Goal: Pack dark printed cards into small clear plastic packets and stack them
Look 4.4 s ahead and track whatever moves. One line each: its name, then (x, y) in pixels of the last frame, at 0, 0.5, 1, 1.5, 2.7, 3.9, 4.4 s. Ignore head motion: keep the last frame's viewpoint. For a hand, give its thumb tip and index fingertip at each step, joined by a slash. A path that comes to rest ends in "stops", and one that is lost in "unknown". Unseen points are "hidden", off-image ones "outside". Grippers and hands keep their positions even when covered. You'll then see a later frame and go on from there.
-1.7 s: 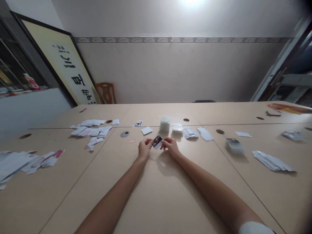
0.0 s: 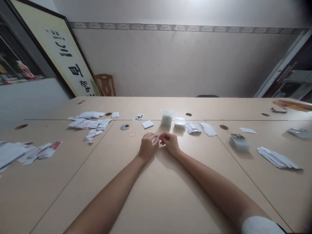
dark printed sticker card: (159, 137) (156, 134) (153, 133) (148, 131) (148, 134) (175, 121) (186, 111)
white sticker backing sheet: (159, 140) (157, 137) (156, 136) (159, 134) (189, 127) (195, 127) (195, 127)
left hand: (158, 137)/(159, 138) (155, 136)/(155, 138) (149, 133)/(150, 135) (141, 131)/(142, 132) (146, 131)/(147, 133) (161, 138)/(163, 138) (159, 138)/(162, 138)
right hand: (160, 137)/(160, 139) (159, 138)/(160, 139) (163, 136)/(163, 136) (166, 135)/(167, 136) (190, 126)/(192, 126) (174, 126)/(176, 121) (185, 128)/(188, 113)

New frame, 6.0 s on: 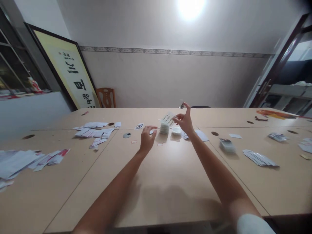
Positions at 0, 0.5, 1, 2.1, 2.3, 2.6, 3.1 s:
dark printed sticker card: (182, 105) (169, 95) (170, 97) (173, 99) (169, 99) (176, 98) (179, 98)
small clear plastic packet: (169, 120) (153, 116) (161, 126) (159, 123) (159, 122) (161, 119) (162, 116)
left hand: (155, 130)/(156, 129) (157, 120)/(156, 107) (161, 123)/(158, 112) (166, 129)/(162, 114) (164, 127)/(163, 118) (166, 120)/(168, 119) (162, 115)/(167, 116)
right hand: (173, 119)/(183, 104) (161, 119)/(173, 95) (162, 127)/(173, 93) (164, 121)/(174, 96) (162, 120)/(171, 97) (163, 115)/(173, 97) (164, 111)/(183, 96)

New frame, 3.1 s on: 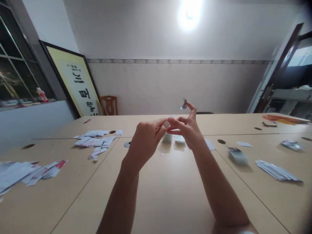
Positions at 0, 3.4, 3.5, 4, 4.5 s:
dark printed sticker card: (184, 105) (176, 139) (176, 139) (177, 137) (172, 142)
small clear plastic packet: (167, 125) (169, 153) (171, 153) (171, 149) (169, 147)
left hand: (167, 124)/(173, 125) (175, 125)/(169, 104) (180, 131)/(174, 119) (170, 146)/(168, 146) (169, 144)/(166, 144)
right hand: (169, 120)/(189, 103) (173, 148)/(176, 140) (173, 147)/(177, 139) (173, 143)/(178, 136) (170, 141)/(171, 142)

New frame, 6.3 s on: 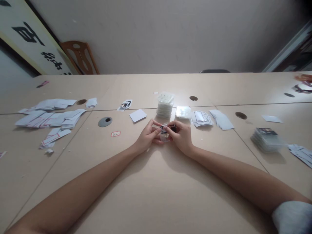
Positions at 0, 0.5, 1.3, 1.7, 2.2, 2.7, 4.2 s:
right hand: (165, 127)/(166, 128) (165, 127)/(166, 128) (165, 127)/(165, 128) (165, 127)/(166, 129) (164, 127)/(166, 128) (164, 128)/(165, 129) (169, 123)/(172, 129)

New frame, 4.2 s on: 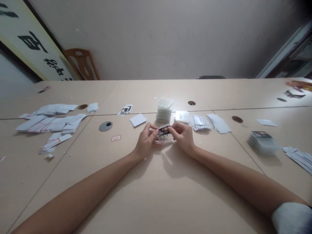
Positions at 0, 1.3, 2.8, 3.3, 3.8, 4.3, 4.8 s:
dark printed sticker card: (165, 131) (161, 130) (159, 132) (159, 129) (165, 112) (184, 102) (184, 101)
small clear plastic packet: (165, 135) (162, 135) (160, 132) (160, 130) (163, 115) (178, 105) (180, 104)
left hand: (161, 130)/(156, 131) (164, 136)/(155, 130) (161, 138)/(155, 132) (159, 133)/(156, 127) (156, 117)/(158, 107) (159, 113)/(161, 97) (162, 111)/(161, 96)
right hand: (169, 127)/(172, 133) (166, 131)/(168, 135) (160, 130)/(167, 130) (165, 128)/(162, 130) (168, 111)/(169, 116) (183, 97)/(193, 108) (183, 93)/(192, 100)

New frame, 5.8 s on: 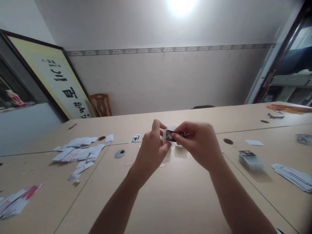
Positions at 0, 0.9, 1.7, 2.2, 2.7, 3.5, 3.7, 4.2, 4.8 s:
dark printed sticker card: (175, 136) (181, 133) (182, 135) stops
left hand: (168, 141)/(166, 132) (179, 138)/(168, 127) (170, 131)/(172, 127) (168, 130)/(171, 131) (171, 131)/(171, 132) (168, 128)/(169, 131) stops
right hand: (174, 135)/(174, 139) (179, 130)/(182, 134) (181, 131)/(180, 135) (179, 132)/(179, 136) stops

